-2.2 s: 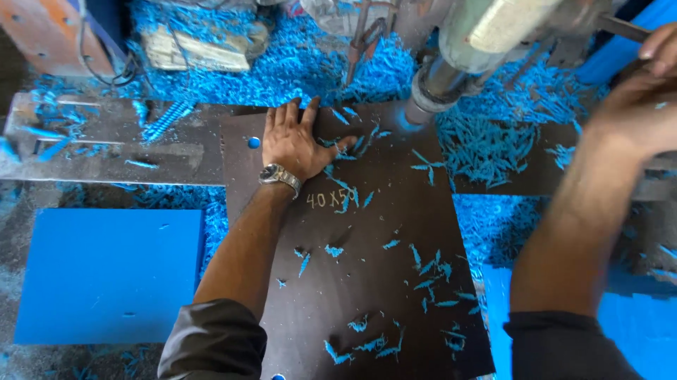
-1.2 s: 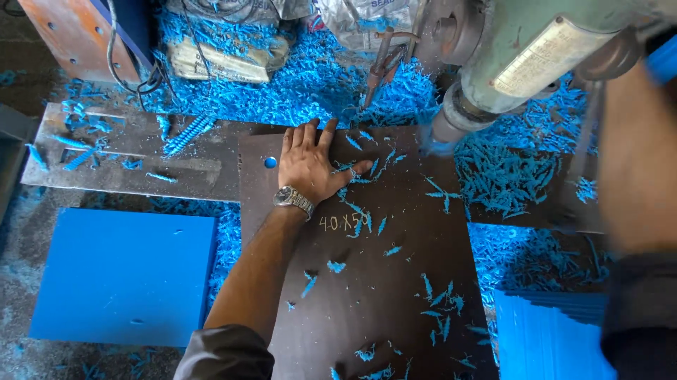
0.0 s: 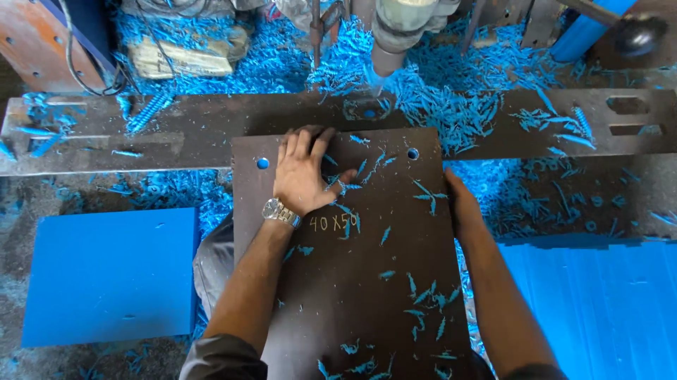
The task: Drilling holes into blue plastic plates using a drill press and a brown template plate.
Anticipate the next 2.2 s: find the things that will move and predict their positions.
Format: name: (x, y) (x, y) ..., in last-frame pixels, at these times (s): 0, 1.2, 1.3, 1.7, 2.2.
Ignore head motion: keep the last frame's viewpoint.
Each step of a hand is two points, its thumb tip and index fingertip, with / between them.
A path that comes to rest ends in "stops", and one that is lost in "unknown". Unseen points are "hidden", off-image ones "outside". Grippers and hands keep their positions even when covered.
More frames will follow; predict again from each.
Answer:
brown 40x50 template with blue plates stacked under it: (349, 269) (312, 232) (302, 227) (293, 232) (296, 243)
left hand: (353, 175)/(328, 130) (184, 344)/(157, 313) (169, 320)/(138, 302) (158, 299)/(143, 287) (216, 337)/(167, 316)
right hand: (448, 173)/(426, 171) (435, 169)/(426, 163) (434, 178)/(421, 171) (445, 198)/(421, 183) (458, 243)/(446, 242)

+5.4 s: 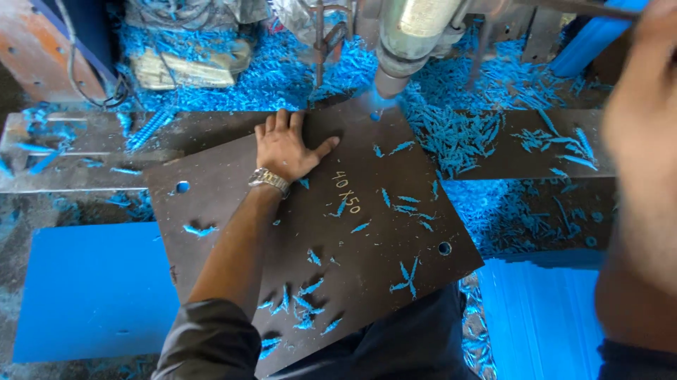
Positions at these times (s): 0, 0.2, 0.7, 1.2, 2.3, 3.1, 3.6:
drill press metal feed handle: hidden (550, 46) (502, 80) (492, 82) (483, 73) (483, 73) (484, 65)

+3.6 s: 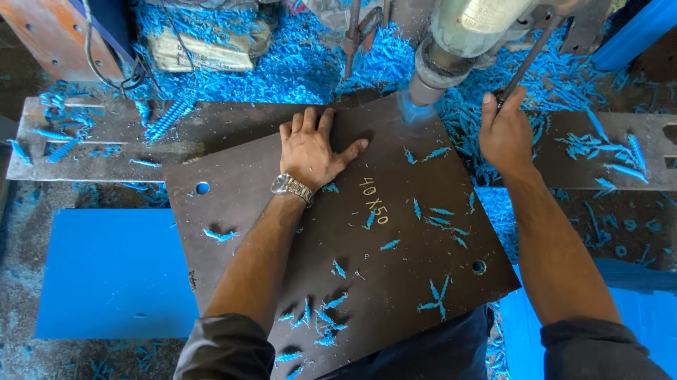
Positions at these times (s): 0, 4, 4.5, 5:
drill press metal feed handle: (529, 58) hidden (543, 63) (535, 54)

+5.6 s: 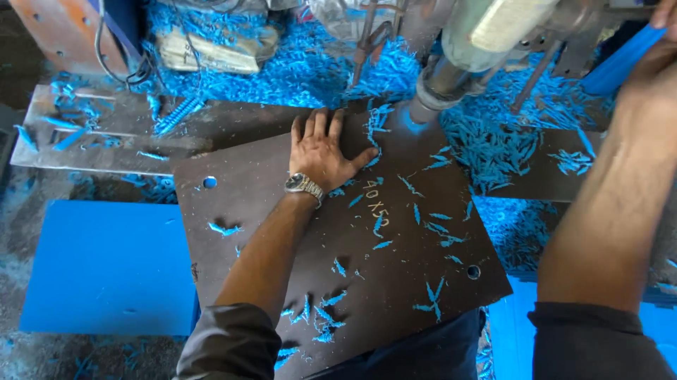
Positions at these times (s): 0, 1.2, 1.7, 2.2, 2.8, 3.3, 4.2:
brown 40x50 template with blue plates stacked under it: (338, 245) (335, 250) (327, 243) (325, 274) (323, 243) (318, 240) (307, 235)
drill press metal feed handle: (537, 72) hidden (566, 72) (561, 52) (551, 40) (546, 29) (557, 41)
left hand: (373, 151)/(336, 107) (374, 153)/(337, 107) (377, 158)/(337, 111) (432, 216)/(398, 159) (491, 378)/(489, 368) unknown

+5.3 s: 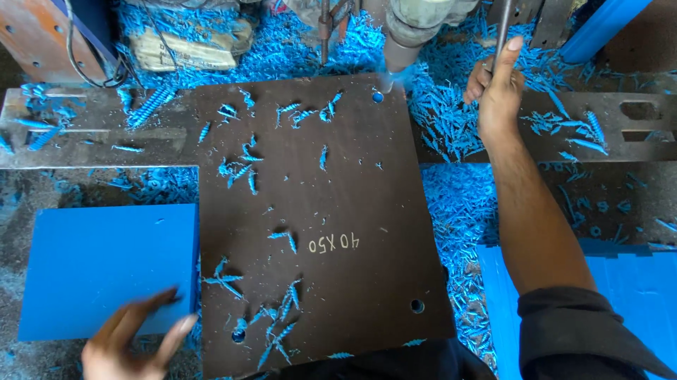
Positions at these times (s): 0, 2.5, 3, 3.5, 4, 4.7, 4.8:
brown 40x50 template with blue plates stacked under it: (317, 220) (336, 231) (336, 229) (337, 231) stops
drill press metal feed handle: (505, 26) (559, 38) (513, 59) (505, 63) (503, 61) (496, 61) (496, 58)
left hand: (191, 323)/(173, 299) (336, 122)/(279, 90) (336, 121)/(283, 89) (337, 121)/(286, 92) stops
right hand: (521, 49)/(494, 83) (617, 79)/(607, 74) (501, 125)/(496, 124) (482, 126)/(480, 127) (473, 121)/(476, 126) (463, 109)/(477, 106) (459, 111)/(473, 108)

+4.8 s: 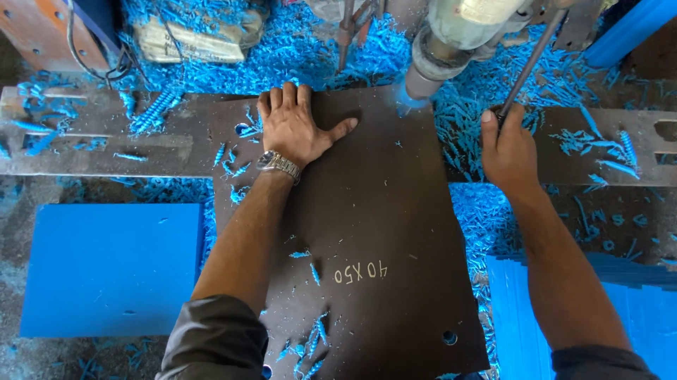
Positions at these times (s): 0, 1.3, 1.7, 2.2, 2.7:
drill press metal feed handle: (532, 58) (527, 51) (527, 49) (523, 39) (529, 33)
right hand: (486, 115)/(500, 111) (482, 85)/(512, 78) (481, 79)/(518, 71) (480, 67)/(522, 51) (488, 61)/(509, 33)

